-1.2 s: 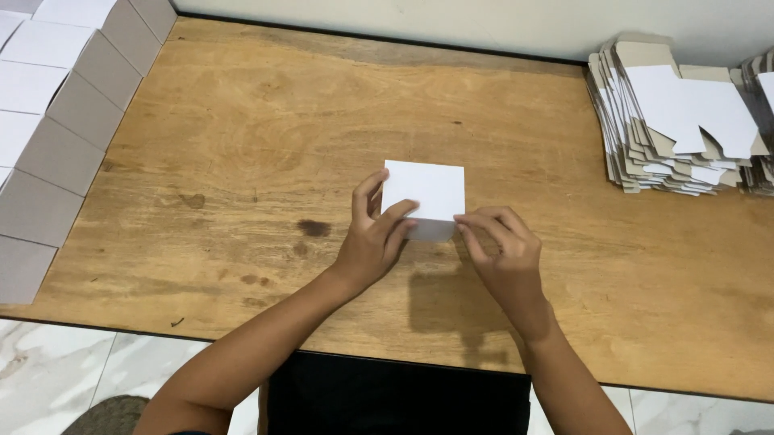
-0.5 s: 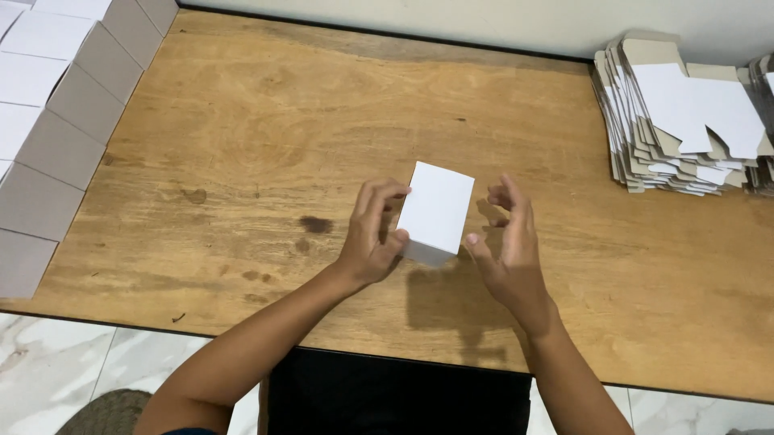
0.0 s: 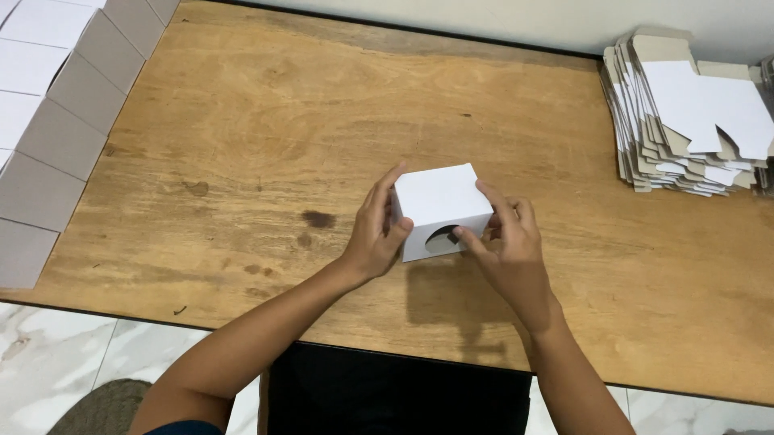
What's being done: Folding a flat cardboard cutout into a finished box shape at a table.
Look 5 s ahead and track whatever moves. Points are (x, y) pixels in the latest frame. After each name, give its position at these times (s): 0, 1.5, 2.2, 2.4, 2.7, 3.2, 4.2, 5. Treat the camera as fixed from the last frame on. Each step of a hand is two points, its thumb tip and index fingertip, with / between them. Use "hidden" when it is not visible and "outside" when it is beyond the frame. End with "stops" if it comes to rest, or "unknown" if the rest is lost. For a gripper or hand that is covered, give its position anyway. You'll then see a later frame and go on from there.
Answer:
white cardboard box with oval hole: (441, 210) (446, 212) (431, 193) (432, 193) (434, 199) (466, 202) (457, 205) (452, 203)
left hand: (412, 221)/(403, 163) (429, 237)/(402, 156) (434, 245)/(384, 164) (432, 247)/(386, 164) (435, 265)/(381, 185) (441, 230)/(441, 226) (433, 233)/(426, 238) (412, 224)/(411, 226)
right hand: (461, 232)/(484, 186) (474, 227)/(494, 168) (468, 224)/(474, 223) (469, 225)/(475, 227) (504, 226)/(509, 212) (486, 250)/(540, 177) (458, 259)/(509, 201) (466, 257)/(517, 206)

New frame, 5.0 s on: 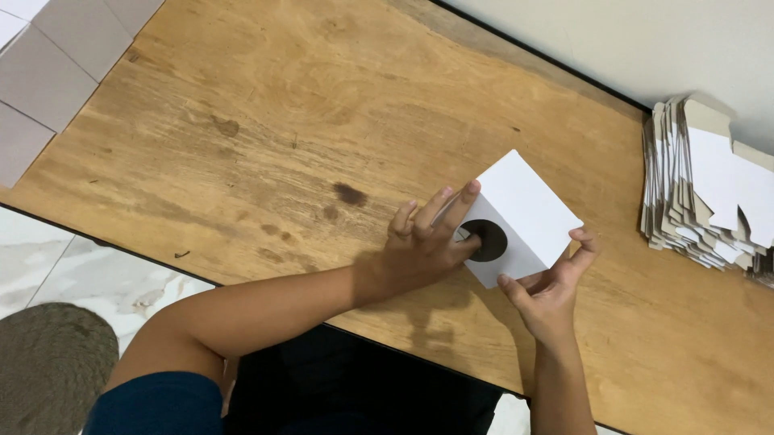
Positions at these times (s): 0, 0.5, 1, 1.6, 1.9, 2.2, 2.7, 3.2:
white cardboard box with oval hole: (514, 220) (512, 221) (509, 233) (490, 213) (438, 191) (387, 120) outside outside
left hand: (475, 232)/(470, 233) (465, 228)/(462, 235) (472, 271)/(476, 179) (460, 219)/(469, 171) (408, 150)/(420, 151) (338, 74)/(364, 68) outside outside
right hand: (505, 275)/(574, 239) (501, 281)/(568, 243) (535, 273)/(555, 210) (497, 244)/(507, 218) (460, 228)/(496, 187) (411, 162)/(442, 122) outside outside

